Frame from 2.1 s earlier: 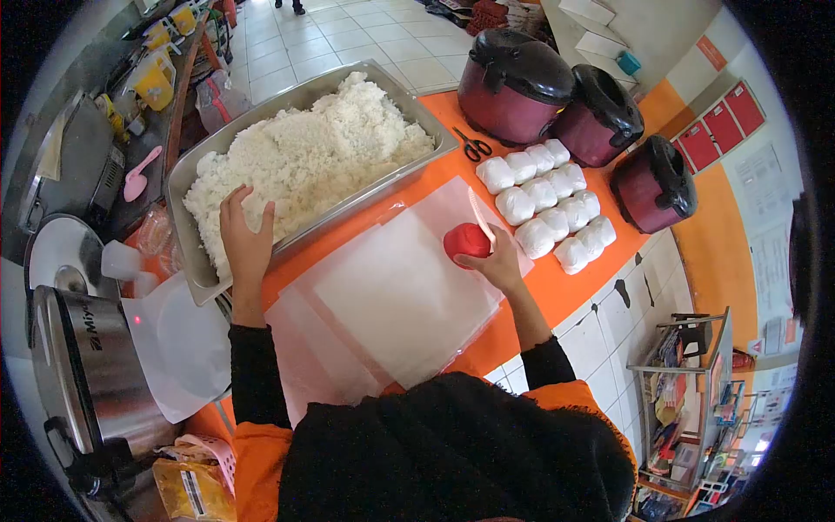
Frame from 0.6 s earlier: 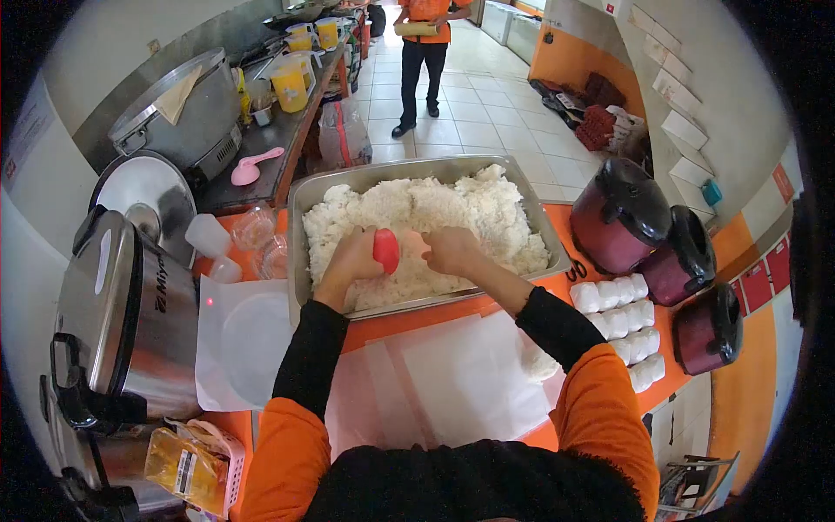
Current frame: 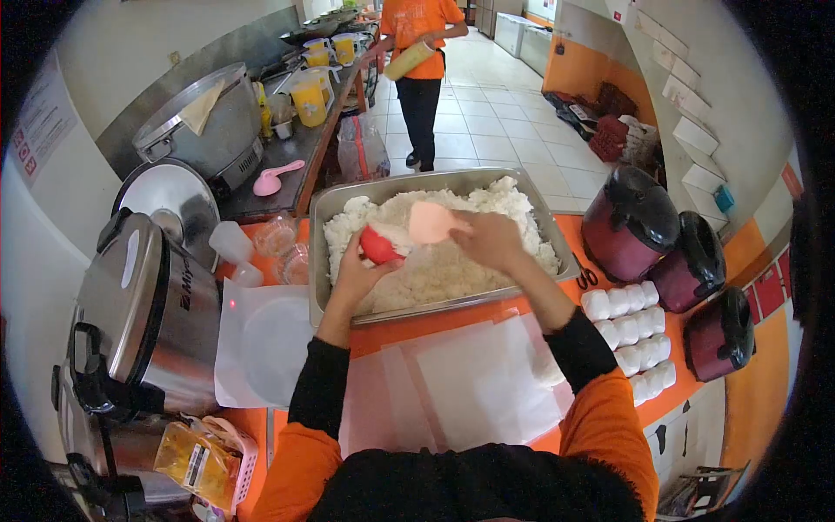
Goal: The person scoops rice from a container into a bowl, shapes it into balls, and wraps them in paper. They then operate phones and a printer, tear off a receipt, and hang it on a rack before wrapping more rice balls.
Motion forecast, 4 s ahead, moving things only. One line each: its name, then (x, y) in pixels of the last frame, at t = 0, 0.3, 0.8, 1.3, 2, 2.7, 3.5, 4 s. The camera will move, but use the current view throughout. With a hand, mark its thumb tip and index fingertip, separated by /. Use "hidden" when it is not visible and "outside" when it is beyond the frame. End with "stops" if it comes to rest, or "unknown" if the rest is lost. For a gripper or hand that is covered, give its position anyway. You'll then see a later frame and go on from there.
small red bowl: (380, 244) (375, 252) (384, 254) (384, 255) (391, 258) (479, 403) (518, 366) (455, 394)
peach plastic rice paddle: (437, 223) (406, 248) (419, 230) (414, 239) (399, 251) (488, 376) (544, 350) (457, 373)
molded rice ball: (390, 236) (388, 244) (390, 246) (388, 243) (394, 248) (479, 399) (520, 360) hidden
left hand: (401, 264)/(373, 229) (398, 273)/(369, 234) (404, 282)/(368, 233) (403, 276)/(368, 236) (411, 284)/(375, 238) (444, 440)/(424, 393) (461, 439)/(463, 409) (430, 444)/(433, 422)
right hand: (457, 234)/(454, 216) (435, 259)/(422, 252) (438, 235)/(426, 239) (431, 246)/(422, 246) (420, 264)/(409, 250) (504, 393)/(465, 392) (552, 363)/(515, 364) (447, 405)/(472, 371)

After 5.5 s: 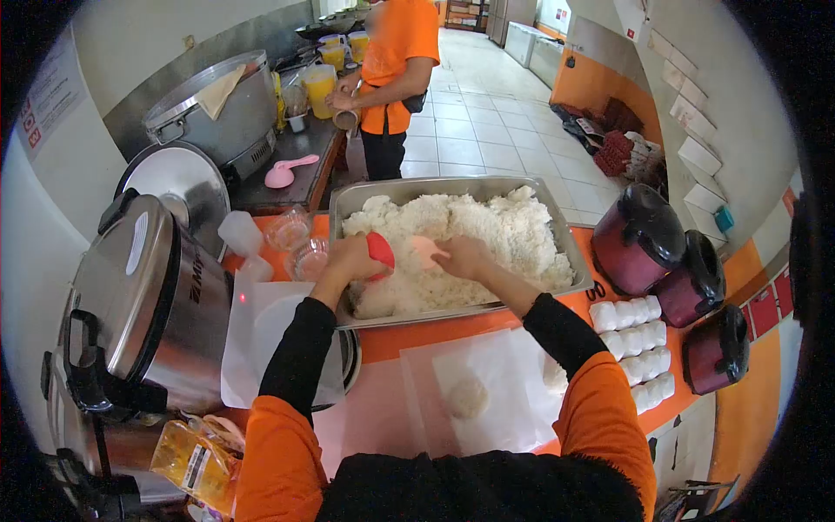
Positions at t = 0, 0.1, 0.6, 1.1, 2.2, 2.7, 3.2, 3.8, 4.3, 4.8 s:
small red bowl: (380, 253) (380, 254) (375, 260) (386, 264) (373, 257) (374, 266) (382, 267) (381, 268) (389, 271) (396, 308)
peach plastic rice paddle: (427, 251) (412, 251) (467, 268) (428, 265) (444, 218) (387, 263) (392, 249) (391, 265) (400, 254) hidden
molded rice ball: hidden hidden hidden hidden (383, 247) (381, 259) (391, 260) (386, 261) (394, 261) (399, 298)
left hand: (387, 274)/(363, 246) (386, 275)/(364, 246) (375, 286)/(377, 241) (388, 288)/(388, 249) (396, 271)/(354, 233) (395, 283)/(359, 238) (400, 288)/(366, 240) (404, 289)/(369, 244) (409, 292)/(376, 245) (428, 339)/(376, 275)
right hand: (433, 257)/(436, 245) (422, 260)/(426, 250) (472, 263)/(483, 257) (440, 277)/(449, 275) (465, 232)/(456, 218) (409, 279)/(402, 273) (417, 263)/(408, 250) (414, 282)/(403, 270) (422, 262)/(413, 252) (433, 296)/(424, 279)

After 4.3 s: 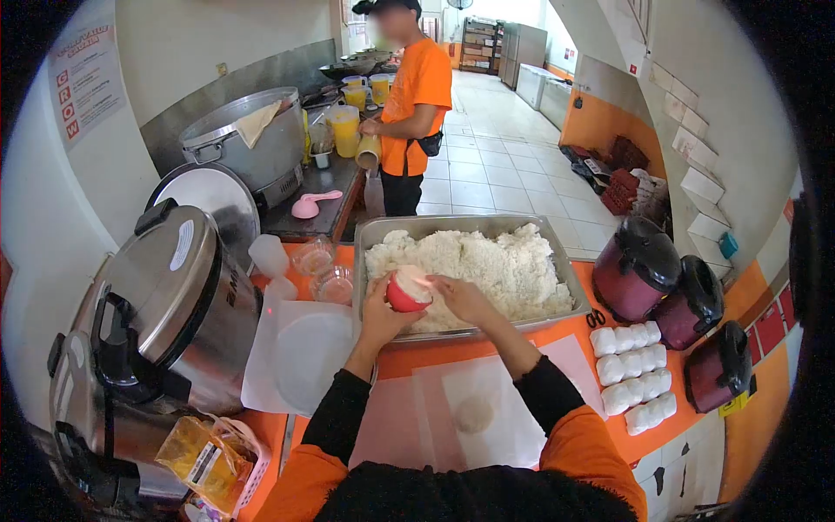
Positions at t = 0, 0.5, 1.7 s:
small red bowl: (408, 291) (416, 314) (356, 445)
peach plastic rice paddle: (417, 279) hidden (440, 330)
molded rice ball: (412, 284) (418, 308) hidden
left hand: (424, 311)/(397, 270) (441, 344)/(399, 289) (326, 489)/(303, 483)
right hand: (437, 286)/(429, 278) (446, 312)/(438, 300) (371, 461)/(371, 421)

